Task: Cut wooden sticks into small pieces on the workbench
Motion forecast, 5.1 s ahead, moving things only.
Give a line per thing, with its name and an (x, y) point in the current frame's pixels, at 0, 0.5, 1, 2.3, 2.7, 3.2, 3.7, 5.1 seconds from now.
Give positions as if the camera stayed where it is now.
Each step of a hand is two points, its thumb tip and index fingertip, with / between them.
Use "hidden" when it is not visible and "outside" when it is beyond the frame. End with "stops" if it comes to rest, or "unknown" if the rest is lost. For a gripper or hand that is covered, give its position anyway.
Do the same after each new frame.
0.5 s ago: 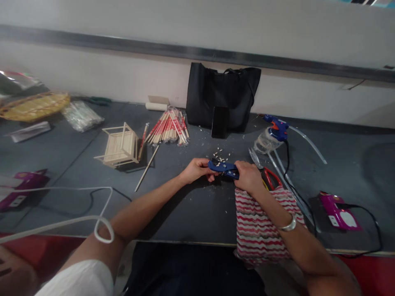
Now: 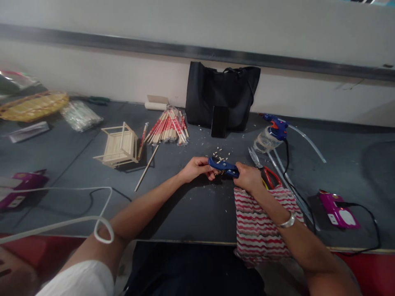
blue cutting tool: (224, 168) (224, 167) (225, 165) (223, 167) (223, 168) (223, 167) (223, 166) (219, 182)
left hand: (218, 168)/(215, 171) (218, 166)/(214, 169) (217, 167)/(213, 169) (217, 167)/(213, 169) (217, 168)/(213, 168) (217, 168)/(214, 169) (218, 168)/(213, 168) (235, 194)/(235, 174)
right hand: (235, 176)/(234, 171) (236, 175)/(235, 171) (235, 173)/(233, 167) (234, 174)/(233, 168) (234, 175)/(233, 168) (235, 176)/(234, 171) (235, 175)/(234, 171) (221, 186)/(224, 160)

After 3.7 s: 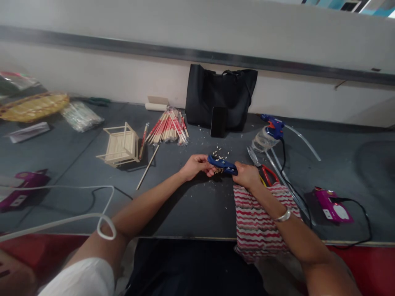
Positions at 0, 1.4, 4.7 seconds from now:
blue cutting tool: (223, 165) (219, 180) hidden
left hand: (218, 166)/(213, 166) (234, 190)/(234, 172) unknown
right hand: (234, 174)/(233, 170) (221, 184)/(224, 158) (212, 192)/(208, 188)

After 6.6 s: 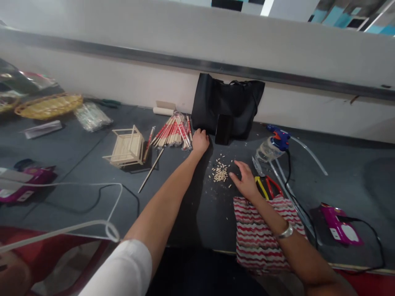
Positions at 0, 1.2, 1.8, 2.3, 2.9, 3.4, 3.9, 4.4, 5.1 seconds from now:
scissors with red and yellow handles: (263, 178) (263, 178) (263, 178) (263, 178) (263, 178) (263, 178) (263, 178) (263, 178) (281, 150)
left hand: (205, 136)/(206, 134) (210, 146)/(215, 144) (212, 149)/(214, 131) (211, 161)/(216, 150) (215, 146)/(211, 144) (215, 146)/(215, 148) (224, 169)/(225, 165) (225, 182)/(229, 180) (230, 184)/(229, 187)
right hand: (230, 171)/(231, 161) (224, 172)/(227, 159) (217, 160)/(224, 151) (229, 163)/(231, 151) (230, 161)/(229, 153) (228, 166)/(228, 158) (262, 170)/(264, 167) (262, 189)/(261, 174) (264, 165)/(269, 144)

